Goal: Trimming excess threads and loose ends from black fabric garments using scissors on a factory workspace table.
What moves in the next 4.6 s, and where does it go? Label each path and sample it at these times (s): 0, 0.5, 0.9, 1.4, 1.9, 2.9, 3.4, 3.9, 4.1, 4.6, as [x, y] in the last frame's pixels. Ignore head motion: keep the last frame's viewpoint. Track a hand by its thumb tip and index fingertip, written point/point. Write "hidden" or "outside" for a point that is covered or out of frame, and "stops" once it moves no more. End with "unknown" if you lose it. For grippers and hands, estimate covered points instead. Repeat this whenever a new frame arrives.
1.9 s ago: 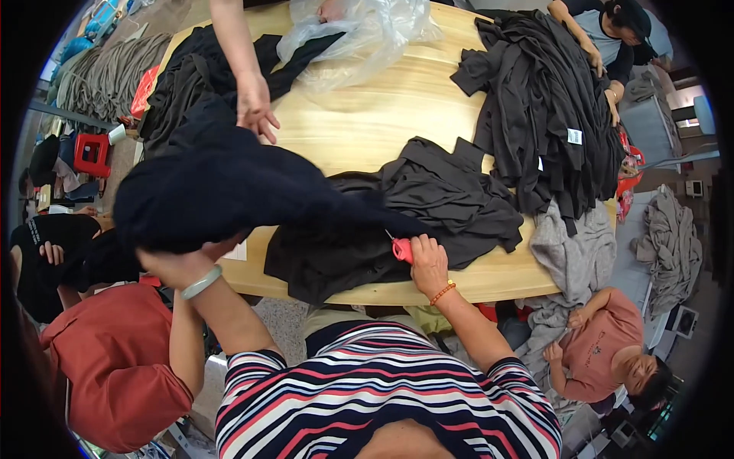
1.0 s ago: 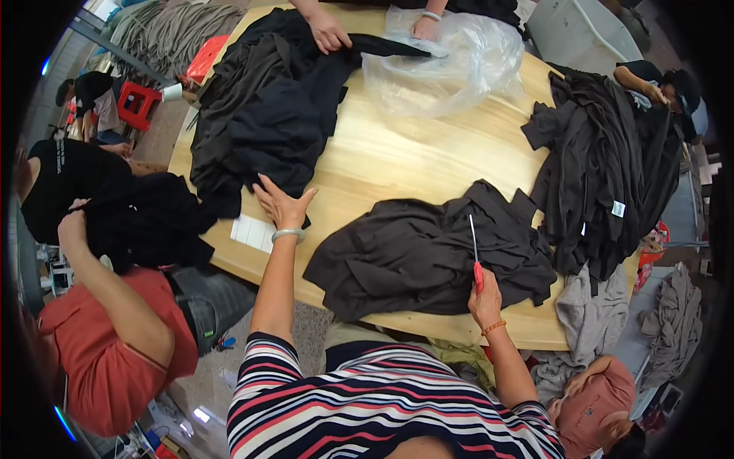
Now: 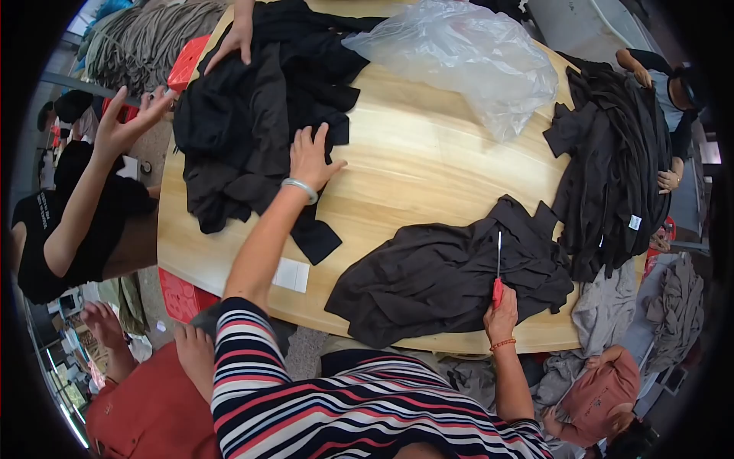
red-handled scissors: [498, 280] [496, 282] [496, 281] [498, 280] [495, 279] [497, 273] [499, 271] [501, 274] [493, 269] [514, 267]
dark navy garment: [312, 103] [280, 108] [273, 189] [286, 208] [286, 208] [286, 208] [286, 208] [248, 120] [304, 138] [304, 138]
dark navy garment: [310, 40] [310, 40] [310, 40] [310, 40] [285, 91] [286, 90] [326, 74] stops
left hand: [334, 152]/[320, 121] [220, 117]/[230, 96] [193, 169]/[206, 156] [282, 195]/[289, 148] [199, 71]/[194, 69] [271, 159]/[252, 114] [249, 175]/[233, 159] [212, 111]/[196, 85] [308, 188]/[302, 160] [364, 258]/[367, 254]
right hand: [496, 302]/[500, 284] [493, 303]/[499, 286] [493, 302]/[498, 284] [495, 299]/[499, 283] [492, 300]/[498, 283] [494, 297]/[501, 279] [494, 295]/[501, 278] [496, 296]/[500, 277] [492, 293]/[498, 277] [505, 285]/[515, 272]

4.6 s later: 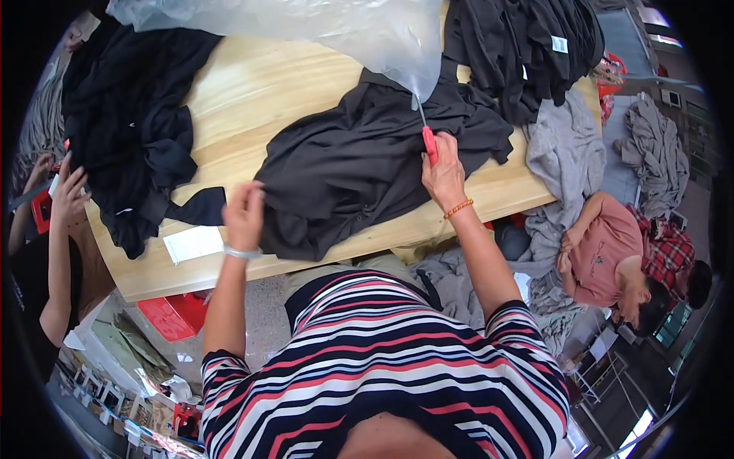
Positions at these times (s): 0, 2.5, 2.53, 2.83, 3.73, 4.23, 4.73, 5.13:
red-handled scissors: [427, 131] [376, 203] [375, 201] [360, 185] [362, 189] [379, 200] [377, 203] [387, 219]
charcoal gray garment: [373, 161] [364, 139] [364, 139] [364, 139] [364, 139] [364, 143] [365, 137] [360, 144]
left hand: [254, 192]/[256, 186] [316, 169]/[311, 144] [317, 168]/[310, 141] [319, 166]/[310, 138] [315, 163]/[309, 137] [312, 196]/[291, 177] [318, 173]/[317, 170] [322, 194]/[314, 185]
right hand: [425, 154]/[430, 136] [395, 221]/[396, 209] [393, 220]/[395, 207] [377, 206]/[385, 199] [380, 211]/[391, 203] [399, 219]/[400, 207] [399, 224]/[405, 217] [403, 234]/[400, 223]

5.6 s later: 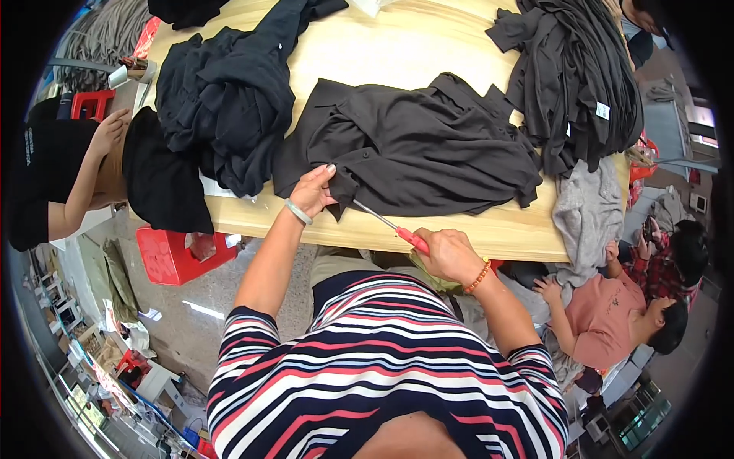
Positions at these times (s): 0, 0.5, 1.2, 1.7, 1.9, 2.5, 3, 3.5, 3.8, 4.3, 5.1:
red-handled scissors: [399, 231] [401, 212] [388, 223] [437, 224] [445, 217] [184, 259] [180, 278] [189, 259] [183, 270] [187, 272] [185, 264]
charcoal gray garment: [411, 149] [416, 148] [422, 145] [444, 146] [428, 146] [398, 144] [424, 141] [438, 147] [430, 150] [427, 152] [442, 159]
left hand: [333, 168]/[339, 169] [340, 174]/[347, 176] [336, 173]/[339, 176] [340, 111]/[341, 105] [383, 189]/[372, 161] [233, 284]/[234, 288] [220, 292]/[228, 294] [225, 271]/[234, 272] [223, 279]/[233, 288] [223, 282]/[233, 284] [220, 271]/[233, 276]
right hand: [419, 250]/[422, 242] [420, 235]/[425, 229] [408, 248]/[411, 239] [438, 245]/[439, 228] [433, 238]/[436, 218] [381, 155]/[400, 96] [375, 157]/[390, 106] [374, 156]/[382, 133] [372, 158]/[379, 138] [370, 168]/[375, 134] [371, 179]/[383, 136]

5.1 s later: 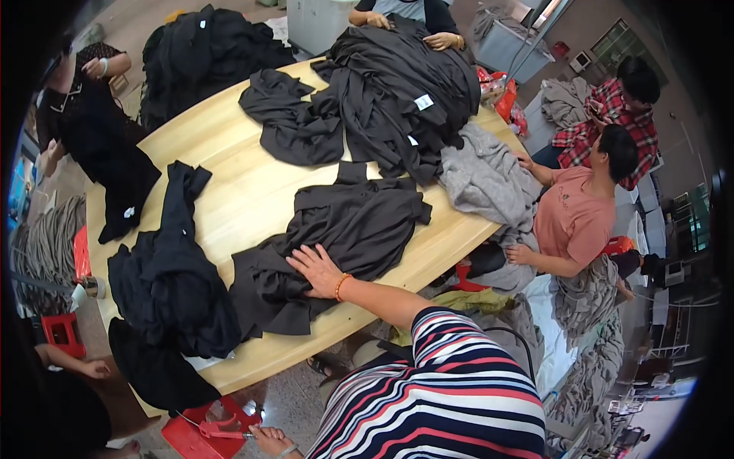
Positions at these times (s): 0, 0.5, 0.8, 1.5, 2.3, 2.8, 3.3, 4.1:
red-handled scissors: [213, 433] [218, 435] [215, 427] [218, 427] [233, 417] outside [222, 450] [226, 303]
charcoal gray garment: [330, 244] [330, 244] [330, 244] [330, 244] [313, 261] [292, 255] [227, 281] [177, 317]
left hand: [245, 427]/[258, 426] [249, 425]/[261, 423] [249, 420]/[259, 418] [251, 423]/[263, 421] [267, 413]/[272, 408] [261, 443]/[269, 443] [238, 454]/[243, 454] [259, 370]/[248, 361]
right hand: [306, 292]/[291, 257] [301, 296]/[283, 259] [299, 176]/[312, 144] [320, 248]/[319, 227] [322, 269]/[309, 228] [285, 226]/[278, 214] [222, 274]/[205, 248] [198, 340]/[207, 303]

